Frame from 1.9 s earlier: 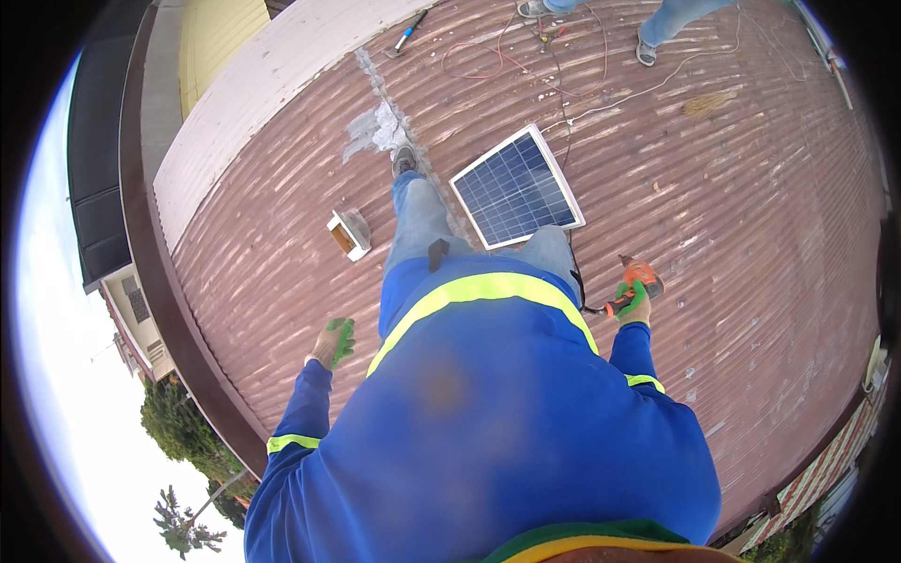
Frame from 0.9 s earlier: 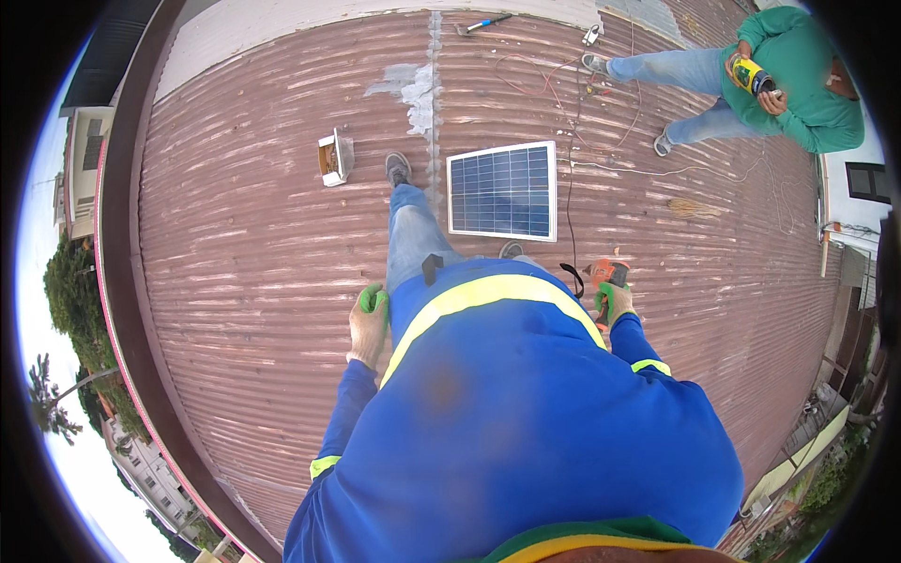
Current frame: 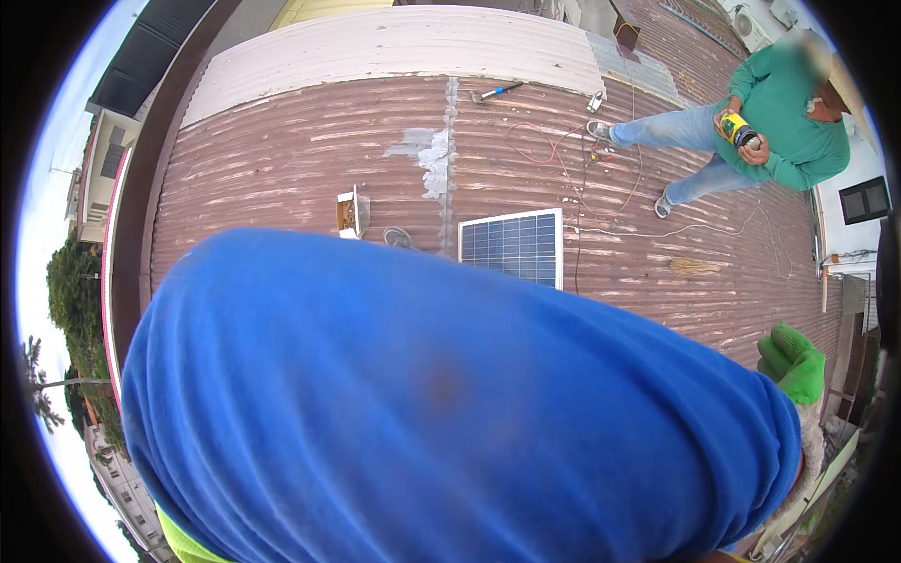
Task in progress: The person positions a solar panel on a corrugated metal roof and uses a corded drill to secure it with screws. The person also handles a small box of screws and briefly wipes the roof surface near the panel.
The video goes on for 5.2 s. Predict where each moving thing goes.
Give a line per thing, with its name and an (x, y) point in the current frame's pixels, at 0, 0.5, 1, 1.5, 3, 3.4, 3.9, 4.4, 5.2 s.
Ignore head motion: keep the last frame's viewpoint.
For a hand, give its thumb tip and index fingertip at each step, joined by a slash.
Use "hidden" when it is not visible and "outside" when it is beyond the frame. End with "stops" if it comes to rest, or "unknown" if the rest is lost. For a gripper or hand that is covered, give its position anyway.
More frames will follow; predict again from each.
orange and black corded drill: (614, 325) (610, 330) (603, 328) (596, 324) (544, 341) (524, 332) (517, 332) (513, 328) (511, 326)
left hand: (628, 407)/(649, 386) (664, 431)/(681, 409) (405, 395)/(403, 357) (421, 405)/(418, 373) (406, 255)/(414, 245) (418, 180)/(421, 168) (427, 162)/(438, 155) (437, 159)/(438, 154) (440, 157)/(438, 149)
right hand: (595, 347)/(600, 344) (601, 346)/(608, 340) (599, 344)/(607, 333) (591, 339)/(600, 332) (545, 339)/(539, 338) (529, 331)/(525, 330) (522, 329)/(519, 330) (520, 322)/(518, 324) (522, 321)/(521, 321)

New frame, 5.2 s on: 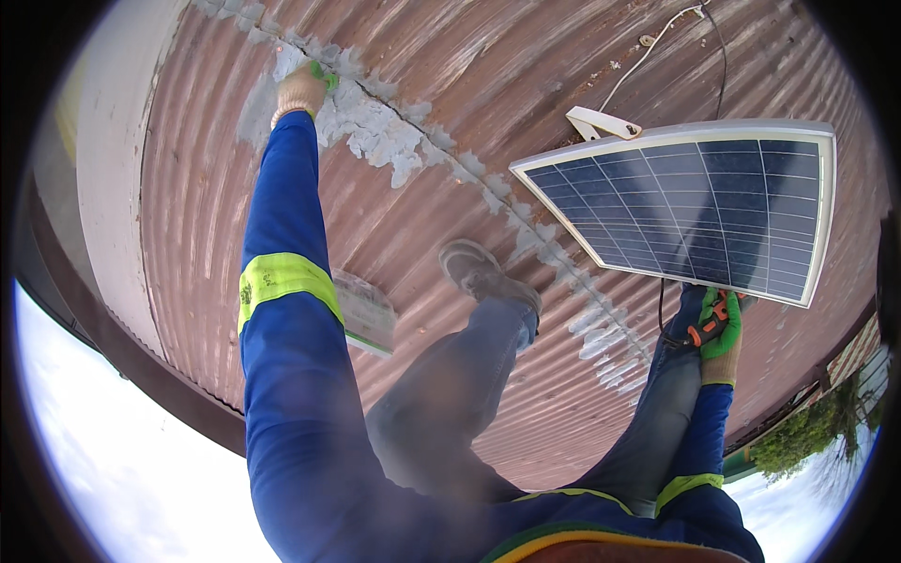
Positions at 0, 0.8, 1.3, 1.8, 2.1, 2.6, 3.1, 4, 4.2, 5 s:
orange and black corded drill: (717, 311) (719, 309) (719, 309) (718, 309) (720, 307) (759, 307) (853, 333) (867, 378) (865, 378) (855, 347)
left hand: (333, 79)/(315, 73) (333, 83)/(318, 76) (332, 95)/(320, 82) (329, 103)/(311, 89) (359, 117)/(336, 96) (396, 93)/(355, 64) (513, 381)/(476, 342) (612, 472)/(611, 458) (596, 482)/(594, 468) (597, 520)/(601, 507)
right hand: (732, 296)/(725, 284) (732, 292)/(729, 281) (734, 293)/(730, 284) (732, 294)/(729, 284) (733, 292)/(728, 282) (761, 302)/(754, 291) (849, 344)/(850, 335) (863, 398)/(875, 371) (862, 397)/(875, 369) (850, 373)/(864, 337)

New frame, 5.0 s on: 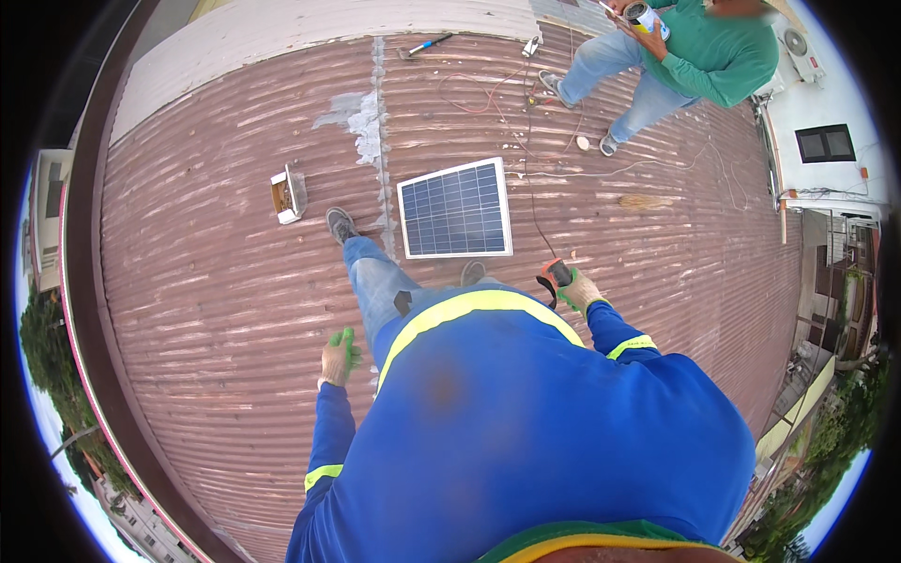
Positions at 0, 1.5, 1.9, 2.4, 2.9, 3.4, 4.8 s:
orange and black corded drill: (558, 274) (564, 297) (562, 290) stops
left hand: (350, 331)/(354, 337) (366, 292)/(360, 292) (366, 291)/(360, 293) (366, 294)/(361, 296) (376, 287)/(370, 283) stops
right hand: (561, 294)/(570, 276) (564, 315)/(573, 303) (561, 306)/(569, 293) (564, 304)/(569, 287) (564, 302)/(571, 287) (557, 300)/(566, 289) (558, 299)/(568, 285)

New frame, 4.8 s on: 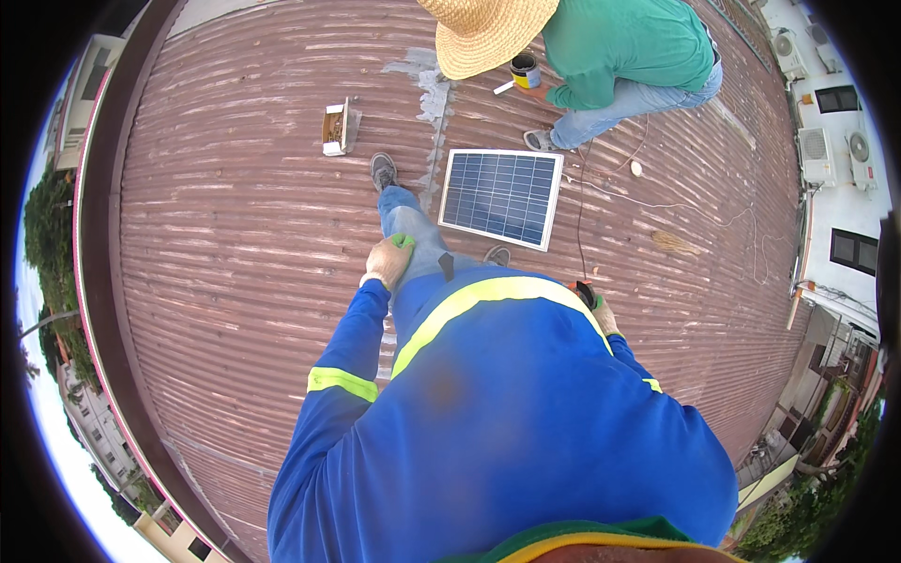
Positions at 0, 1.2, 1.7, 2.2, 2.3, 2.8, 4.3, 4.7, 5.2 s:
orange and black corded drill: (584, 294) (583, 300) (582, 295) (582, 294) (582, 295) (580, 295) (571, 297) (564, 295) (563, 298)
left hand: (413, 242)/(406, 239) (410, 248)/(404, 247) (410, 244)/(404, 243) (409, 243)/(404, 241) (409, 243)/(404, 241) (409, 243)/(404, 242) (401, 246)/(396, 242) (375, 264)/(371, 264) (368, 261)/(366, 261)
right hand: (579, 307)/(591, 297) (577, 313)/(590, 303) (576, 308)/(590, 298) (576, 306)/(590, 295) (575, 305)/(589, 295) (573, 306)/(588, 296) (568, 308)/(584, 297) (561, 308)/(572, 300) (555, 310)/(567, 303)

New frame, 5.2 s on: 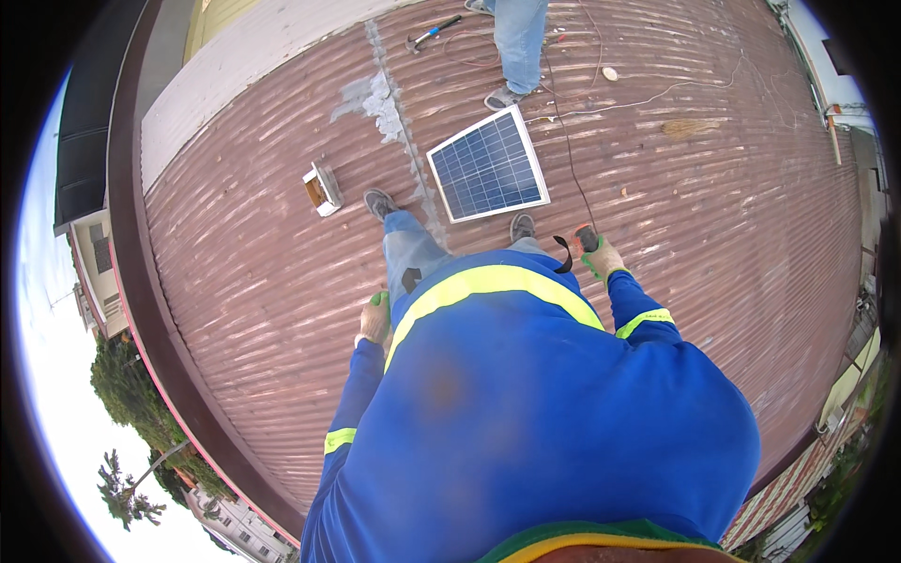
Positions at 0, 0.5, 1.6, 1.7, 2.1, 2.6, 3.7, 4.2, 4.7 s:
orange and black corded drill: (587, 239) (592, 234) (532, 243) (531, 240) (534, 247) stops
left hand: (385, 293)/(387, 293) (367, 292)/(367, 292) (376, 109)/(371, 103) (379, 106)/(374, 100) (384, 101)/(379, 98) (386, 100)/(381, 98) (384, 99)/(386, 93) (387, 100)/(384, 96) (379, 105)/(381, 98)
right hand: (584, 255)/(595, 243) (584, 244)/(594, 240) (524, 252)/(545, 246) (522, 249)/(544, 241) (523, 252)/(547, 249) (520, 253)/(546, 252) stops

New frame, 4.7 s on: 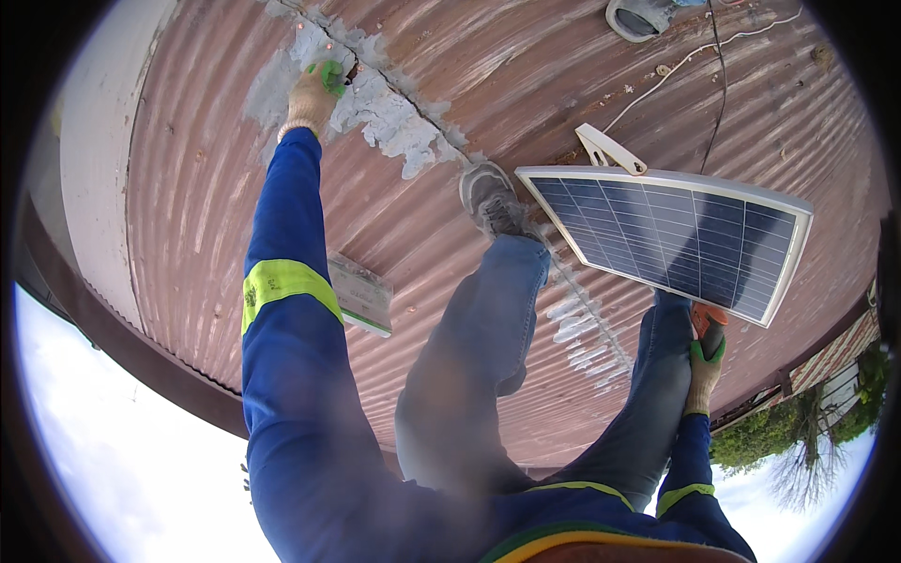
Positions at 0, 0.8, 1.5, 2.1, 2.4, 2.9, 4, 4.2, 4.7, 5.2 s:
orange and black corded drill: (710, 327) (714, 326) (712, 325) (712, 327) (713, 328) (714, 329) (713, 323) (714, 323) (719, 322) (737, 317)
left hand: (342, 85)/(336, 67) (351, 99)/(352, 75) (350, 63)/(340, 56) (335, 75)/(355, 46) (333, 76)/(357, 52) (339, 71)/(348, 59) (348, 93)/(355, 70) (351, 97)/(361, 75) (363, 117)/(364, 89) (501, 368)/(496, 354)
right hand: (695, 343)/(721, 332) (701, 342)/(726, 330) (699, 339)/(723, 331) (700, 342)/(725, 332) (700, 344)/(725, 333) (700, 344)/(725, 334) (701, 338)/(723, 329) (702, 337)/(725, 328) (706, 340)/(729, 326) (732, 342)/(746, 320)

